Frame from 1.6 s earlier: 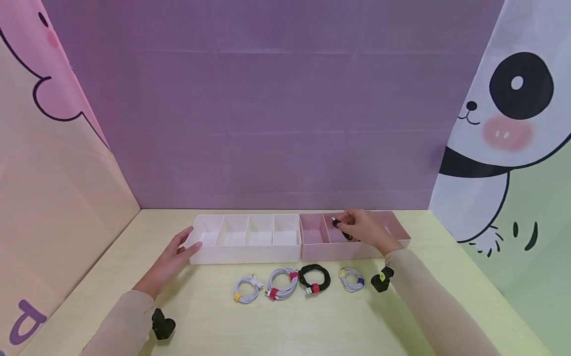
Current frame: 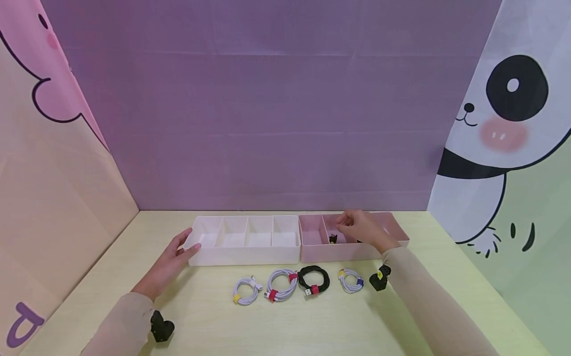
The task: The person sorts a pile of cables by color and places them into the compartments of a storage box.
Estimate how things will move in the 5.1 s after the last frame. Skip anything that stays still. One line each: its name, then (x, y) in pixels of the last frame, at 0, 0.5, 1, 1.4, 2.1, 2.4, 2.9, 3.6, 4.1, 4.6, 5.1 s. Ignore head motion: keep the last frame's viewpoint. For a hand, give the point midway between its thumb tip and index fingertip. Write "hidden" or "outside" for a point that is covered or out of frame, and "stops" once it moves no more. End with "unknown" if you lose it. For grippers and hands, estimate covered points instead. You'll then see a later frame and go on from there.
right hand: (328, 225) (328, 228) (328, 233) (326, 237) (322, 248) (317, 254) (313, 261) (308, 266) stops

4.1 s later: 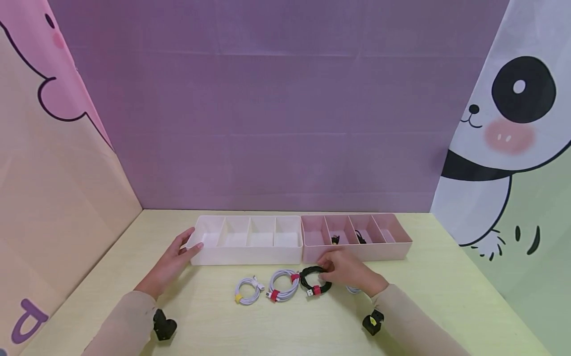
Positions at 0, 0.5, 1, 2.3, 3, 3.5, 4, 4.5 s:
black coiled cable with red strap: (316, 281) (316, 282) (317, 280) (318, 276) (318, 270) (319, 265) (320, 258) (321, 251)
right hand: (310, 270) (313, 270) (313, 267) (312, 261) (313, 256) (317, 251) (317, 247) (318, 241)

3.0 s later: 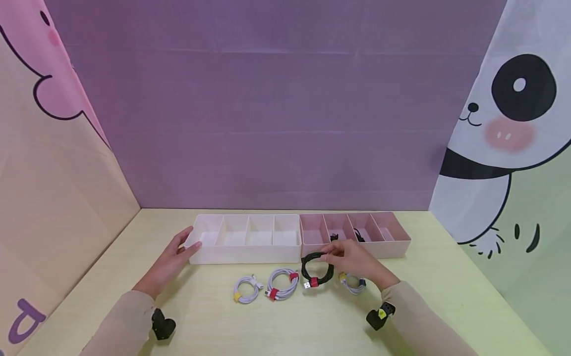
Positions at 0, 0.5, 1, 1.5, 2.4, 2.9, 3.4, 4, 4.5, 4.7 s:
black coiled cable with red strap: (318, 269) (319, 263) (320, 257) (321, 249) (322, 237) (323, 231) stops
right hand: (313, 255) (317, 250) (317, 245) (318, 239) (321, 228) (322, 222) stops

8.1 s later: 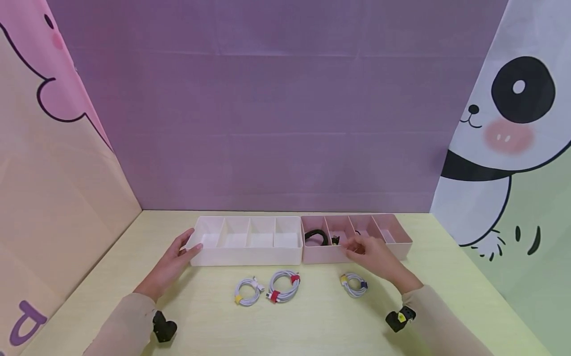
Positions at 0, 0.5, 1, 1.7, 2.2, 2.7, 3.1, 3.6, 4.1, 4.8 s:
white cable with yellow and blue straps: (354, 285) (354, 285) (354, 285) (354, 285) (354, 286) (354, 286) (355, 286) (352, 282) (350, 278) (347, 270)
right hand: (334, 250) (340, 260) (343, 269) (344, 274) (343, 276) (344, 276) (345, 275) (344, 272) (344, 268) (341, 260)

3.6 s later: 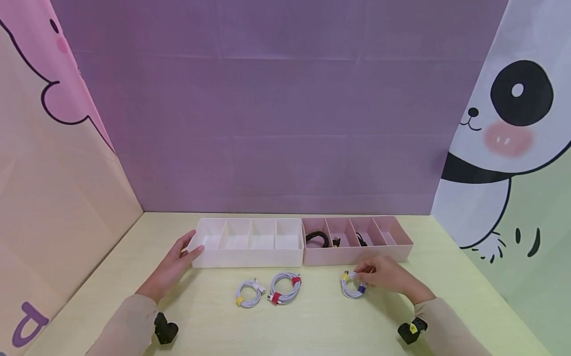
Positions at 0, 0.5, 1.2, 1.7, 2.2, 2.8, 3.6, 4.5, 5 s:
white cable with yellow and blue straps: (353, 284) (351, 280) (348, 271) (342, 264) (335, 256) (328, 249) (315, 242) (304, 236) (300, 235)
right hand: (345, 273) (345, 270) (342, 262) (338, 255) (333, 249) (325, 242) (312, 236) (301, 231) (297, 229)

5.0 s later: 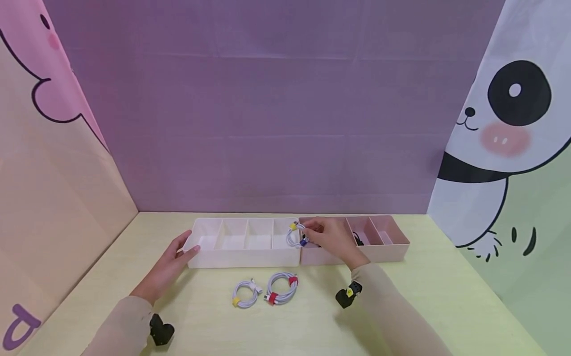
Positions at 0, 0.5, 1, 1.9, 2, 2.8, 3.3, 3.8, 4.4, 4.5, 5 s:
white cable with yellow and blue straps: (297, 234) (293, 233) (291, 233) (285, 245) stops
right hand: (294, 229) (291, 227) (287, 227) (285, 229) (285, 230) (287, 237) (288, 244) (289, 255) (289, 268) (289, 270) (287, 283)

